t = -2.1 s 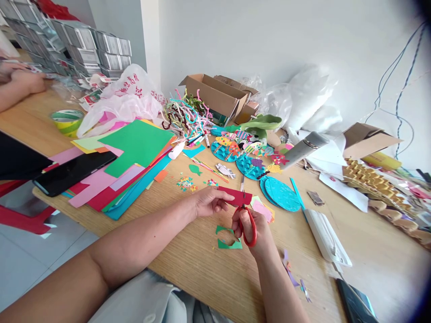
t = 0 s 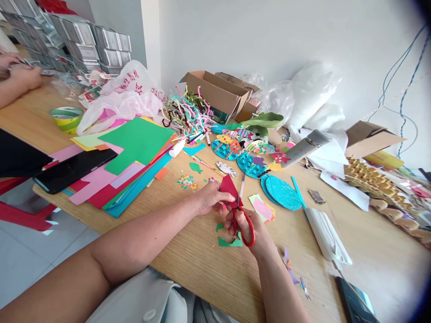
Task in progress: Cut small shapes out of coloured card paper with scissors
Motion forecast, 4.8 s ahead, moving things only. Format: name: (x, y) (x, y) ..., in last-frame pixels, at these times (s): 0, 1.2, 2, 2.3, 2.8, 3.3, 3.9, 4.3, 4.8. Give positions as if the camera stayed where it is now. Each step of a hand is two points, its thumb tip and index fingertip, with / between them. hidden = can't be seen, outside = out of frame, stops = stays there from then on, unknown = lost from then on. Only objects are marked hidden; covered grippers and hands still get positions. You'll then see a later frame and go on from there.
right hand: (235, 210)/(229, 221) (237, 212)/(229, 222) (236, 211)/(230, 224) (234, 211)/(230, 224) (233, 213)/(229, 226) (235, 212)/(231, 225) (235, 212)/(232, 226) (239, 211)/(230, 226) (245, 211)/(231, 227)

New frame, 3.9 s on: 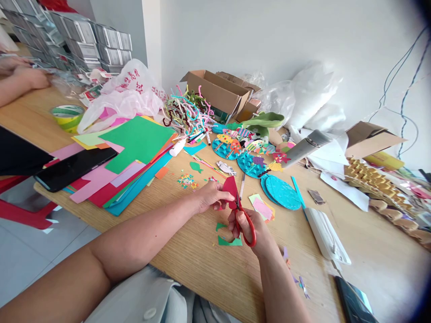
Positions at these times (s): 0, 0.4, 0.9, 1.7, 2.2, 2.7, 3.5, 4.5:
piece of red card paper: (230, 191) (231, 194) (232, 195) (232, 196) (233, 195) (233, 197) stops
right hand: (235, 212)/(232, 225) (240, 210)/(230, 225) (245, 210)/(231, 227) stops

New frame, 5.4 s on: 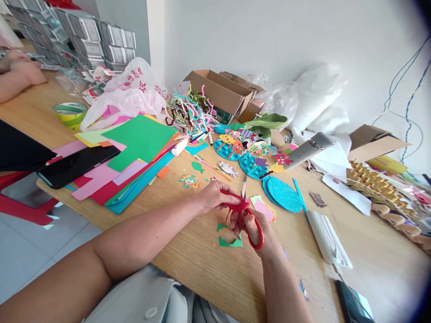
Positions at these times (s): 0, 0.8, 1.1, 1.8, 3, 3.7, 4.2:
piece of red card paper: (237, 202) (238, 202) (238, 202) (238, 202) (242, 199) (237, 193) (234, 190)
left hand: (243, 201)/(239, 200) (242, 201)/(238, 201) (242, 201)/(238, 200) (242, 201)/(239, 200) (241, 199)/(239, 200) (239, 192)/(234, 195) (239, 197)/(233, 199)
right hand: (247, 216)/(233, 223) (246, 217)/(234, 223) (245, 216)/(235, 225) (245, 216)/(236, 225) (247, 213)/(237, 221) (237, 210)/(233, 221) (234, 211)/(231, 222)

